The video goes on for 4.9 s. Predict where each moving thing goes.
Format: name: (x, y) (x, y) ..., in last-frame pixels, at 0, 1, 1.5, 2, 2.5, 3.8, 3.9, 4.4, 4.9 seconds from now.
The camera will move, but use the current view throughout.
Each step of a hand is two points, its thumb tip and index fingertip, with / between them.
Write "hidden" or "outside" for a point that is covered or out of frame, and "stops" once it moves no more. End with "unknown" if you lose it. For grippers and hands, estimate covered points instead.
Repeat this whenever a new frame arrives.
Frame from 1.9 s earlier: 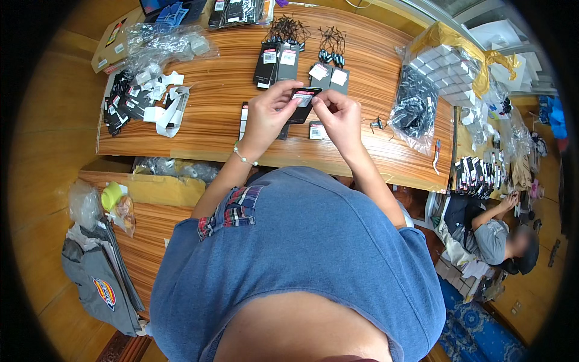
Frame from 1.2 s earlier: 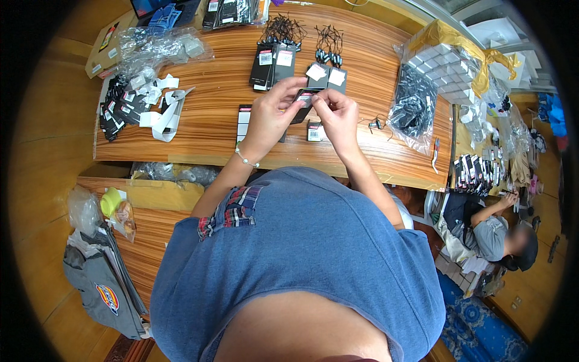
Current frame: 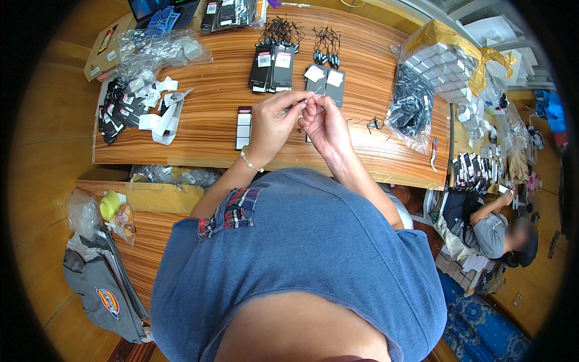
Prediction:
black hang tag with size label and cord: (291, 108) (298, 96) (324, 127) (308, 126) (294, 127) (303, 118) (303, 103) (312, 110) (314, 94)
narrow tag with white panels: (243, 128) (243, 128) (243, 128) (241, 128) (270, 108) (264, 93) (264, 98) (293, 110) (304, 100)
left hand: (304, 104)/(309, 93) (300, 112)/(308, 108) (272, 108)/(267, 87) (241, 120)/(238, 103) (293, 105)/(294, 91) (292, 111)/(301, 106) (286, 104)/(296, 101) (304, 113)/(293, 105) (307, 110)/(302, 95)
right hand: (316, 96)/(313, 101) (324, 96)/(319, 98) (347, 83)/(341, 76) (338, 96)/(336, 84) (306, 100)/(313, 86) (356, 72)/(350, 73) (366, 68)/(361, 69) stops

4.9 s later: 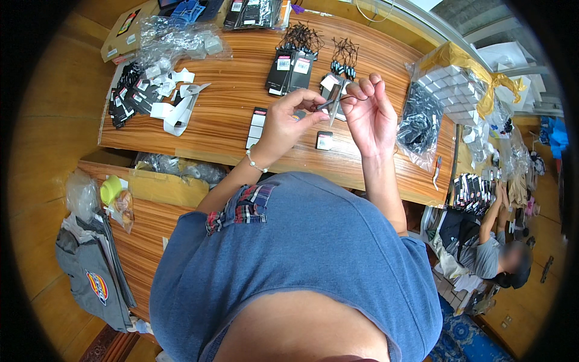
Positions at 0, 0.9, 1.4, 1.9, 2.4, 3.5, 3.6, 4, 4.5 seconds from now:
black hang tag with size label and cord: (334, 102) (327, 114) (317, 132) (309, 121) (303, 129) (322, 119) (322, 118) (325, 112) (332, 144)
narrow tag with white panels: (337, 106) (327, 120) (314, 136) (310, 122) (302, 130) (323, 120) (322, 121) (331, 132) (339, 144)
left hand: (325, 117)/(322, 102) (315, 97)/(317, 84) (320, 102)/(322, 91) (314, 110)/(318, 99) (319, 112)/(323, 106) (331, 128)/(333, 108) (329, 125)/(331, 108) (319, 122)/(323, 115) (333, 134)/(335, 126)
right hand: (386, 84)/(379, 81) (339, 105)/(341, 96) (334, 108)/(339, 98) (331, 116)/(336, 107) (331, 118)/(336, 111) (351, 99)/(351, 97) (351, 97)/(350, 95) (364, 94)/(362, 93) (366, 107)/(365, 103)

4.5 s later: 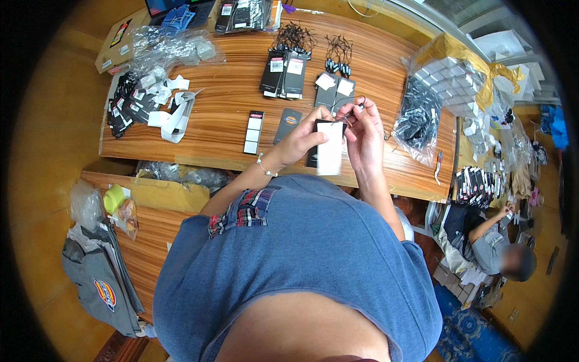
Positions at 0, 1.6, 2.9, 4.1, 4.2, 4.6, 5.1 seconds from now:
black hang tag with size label and cord: (326, 147) (328, 86) (325, 93) stops
narrow tag with white panels: (329, 148) (324, 89) hidden hidden hidden hidden hidden
white paper wrapping strip: (175, 118) (175, 118) (175, 118) (193, 121) (195, 127) (196, 119) (204, 74)
thick stack of black logo tags: hidden hidden hidden (191, 107) (195, 110) (179, 119) (172, 120)
left hand: (327, 135)/(329, 126) (332, 100)/(323, 81) (260, 136)/(251, 122) (202, 115)/(197, 108) (204, 119)/(197, 107) (189, 123)/(179, 109) (166, 116)/(169, 112)
right hand: (359, 106)/(358, 101) (338, 28)/(334, 30) (348, 37)/(344, 38) (206, 110)/(216, 98) (202, 107)/(216, 97) (202, 102)/(201, 103) (235, 57)/(234, 52)

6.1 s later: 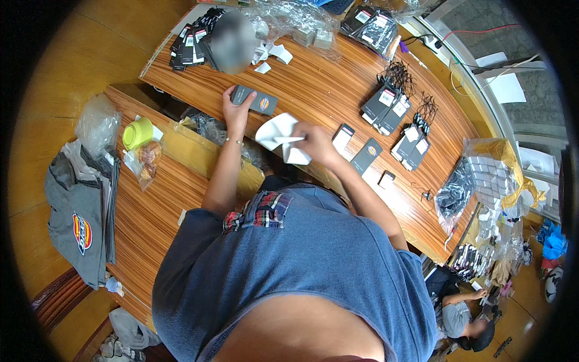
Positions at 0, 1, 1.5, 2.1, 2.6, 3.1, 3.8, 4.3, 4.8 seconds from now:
white paper wrapping strip: (282, 138) (371, 148) (436, 192) (405, 146) (415, 183) (428, 180) (298, 94) (285, 53) (275, 71)
thick stack of black logo tags: (254, 100) (281, 114) (281, 114) (281, 114) (281, 114) (281, 114) (281, 114) (281, 114) (274, 110)
left hand: (255, 93)/(236, 87) (354, 125)/(365, 127) (442, 201)/(447, 162) (411, 130)/(412, 127) (406, 153)/(412, 166) (437, 182)/(446, 161) (296, 74)/(298, 73) (300, 51)/(290, 33) (249, 122)/(257, 91)
right hand: (294, 145)/(297, 140) (365, 169)/(364, 151) (438, 154)/(437, 146) (416, 156)/(404, 148) (432, 179)/(422, 152) (454, 166)/(459, 140) (424, 166)/(418, 149) (397, 183)/(403, 166) (383, 177)/(383, 165)

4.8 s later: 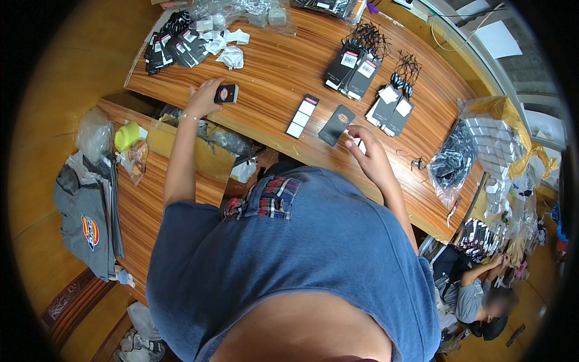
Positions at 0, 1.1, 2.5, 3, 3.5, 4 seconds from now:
thick stack of black logo tags: (222, 94) (297, 119) (419, 203) (422, 202) stops
thin pile of black logo tags: (337, 125) (332, 137) hidden hidden hidden hidden
left hand: (220, 110)/(222, 79) (275, 99)/(296, 100) (396, 189)/(417, 189) (393, 189)/(412, 173) (394, 187)/(413, 172) (391, 186)/(404, 174)
right hand: (349, 143)/(351, 131) (339, 135)/(344, 118) (401, 201)/(415, 195) (404, 201)/(421, 193) (402, 203)/(424, 196) (403, 197)/(419, 190)

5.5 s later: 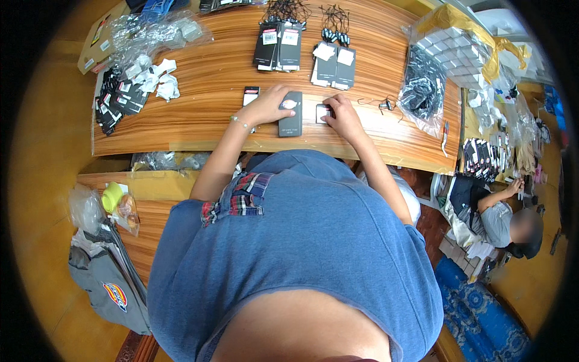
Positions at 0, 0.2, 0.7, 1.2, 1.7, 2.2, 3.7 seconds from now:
thick stack of black logo tags: (289, 114) (293, 120) (306, 124) stops
single black logo hang tag: hidden hidden (292, 118) (291, 117) (300, 118) (322, 114) (348, 132)
small barcode size label: (323, 113) (323, 113) (327, 113) (328, 111) (321, 114) (317, 108) (354, 123)
black cord with plastic seal: (385, 104) (385, 104) (385, 104) (385, 104) (385, 104) (384, 103) (374, 105)
left hand: (295, 114)/(292, 88) (295, 116)/(293, 96) (295, 111)/(293, 93) (292, 108)/(287, 92) (304, 108)/(304, 92) (315, 104)/(313, 93) (356, 118)/(363, 115)
right hand: (325, 118)/(327, 104) (326, 119)/(328, 108) (329, 114)/(332, 107) (329, 110)/(331, 105) (323, 113)/(325, 100) (382, 104)/(383, 101) (369, 107)/(365, 101)

